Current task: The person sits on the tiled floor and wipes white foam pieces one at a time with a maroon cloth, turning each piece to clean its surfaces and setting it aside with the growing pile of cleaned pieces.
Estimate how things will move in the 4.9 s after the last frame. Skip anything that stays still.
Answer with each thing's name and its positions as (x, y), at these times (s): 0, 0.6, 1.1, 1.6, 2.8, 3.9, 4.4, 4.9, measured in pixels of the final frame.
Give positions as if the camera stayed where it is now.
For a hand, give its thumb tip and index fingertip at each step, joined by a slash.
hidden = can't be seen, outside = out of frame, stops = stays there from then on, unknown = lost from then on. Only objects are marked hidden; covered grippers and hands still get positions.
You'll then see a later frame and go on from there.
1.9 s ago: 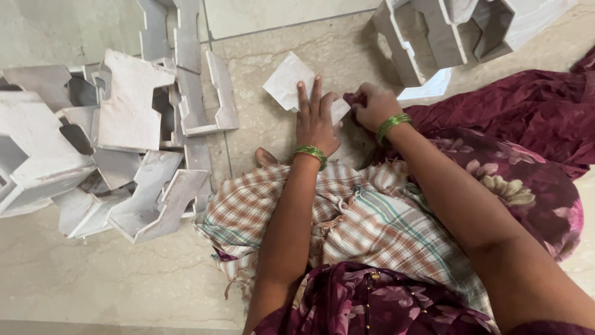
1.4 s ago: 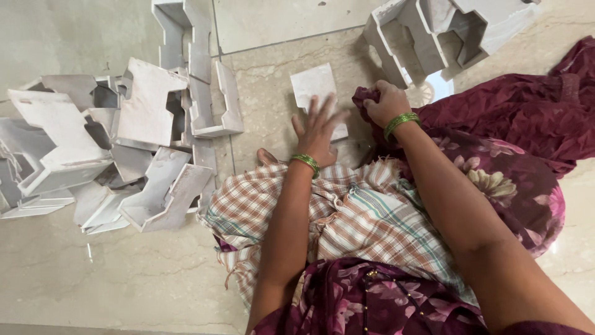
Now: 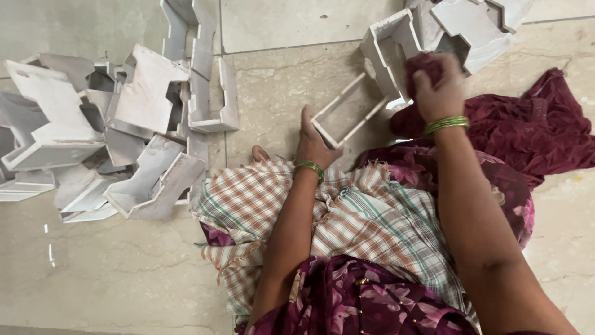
white foam holder piece: (350, 112) (343, 104) (345, 101) (345, 101) (356, 104) (344, 126) (335, 129) (337, 129)
maroon cloth: (421, 70) (369, 99) (359, 108) (357, 112) (344, 136) (366, 81) (335, 108) (328, 118)
left hand: (344, 148)/(304, 104) (342, 136)/(309, 106) (343, 135)/(309, 105) (343, 134)/(309, 105) (340, 134)/(318, 104) (336, 151)/(315, 118) (341, 151)/(313, 119) (342, 147)/(312, 116)
right hand: (418, 74)/(427, 60) (367, 100)/(371, 93) (358, 111)/(362, 100) (356, 114)/(360, 101) (343, 142)/(336, 137) (367, 88)/(370, 75) (339, 114)/(343, 104) (330, 123)/(330, 111)

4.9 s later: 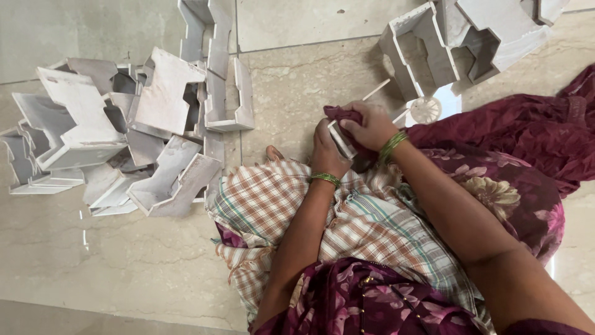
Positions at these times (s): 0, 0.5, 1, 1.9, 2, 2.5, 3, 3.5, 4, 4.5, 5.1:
white foam holder piece: (353, 128) (349, 103) (348, 104) (357, 106) (355, 105) (344, 96) (353, 94) (353, 104) (354, 105) (344, 99) (325, 93)
maroon cloth: (344, 117) (362, 99) (366, 99) (388, 75) (384, 79) (362, 103) (352, 112) (388, 80) (388, 81) (384, 74) (363, 116)
left hand: (358, 147)/(327, 115) (335, 120)/(312, 116) (346, 123)/(318, 110) (346, 126)/(323, 112) (343, 123)/(322, 112) (313, 118)/(332, 112) (318, 117)/(336, 116) (318, 119)/(338, 120) (320, 119)/(340, 117) (307, 119)/(333, 112) (292, 120)/(313, 109)
right hand: (346, 122)/(346, 110) (364, 109)/(360, 98) (364, 108)/(363, 95) (389, 82)/(389, 71) (382, 93)/(381, 80) (358, 111)/(361, 99) (353, 119)/(348, 107) (389, 83)/(390, 71) (387, 84)/(387, 74) (393, 83)/(390, 71) (362, 118)/(352, 110)

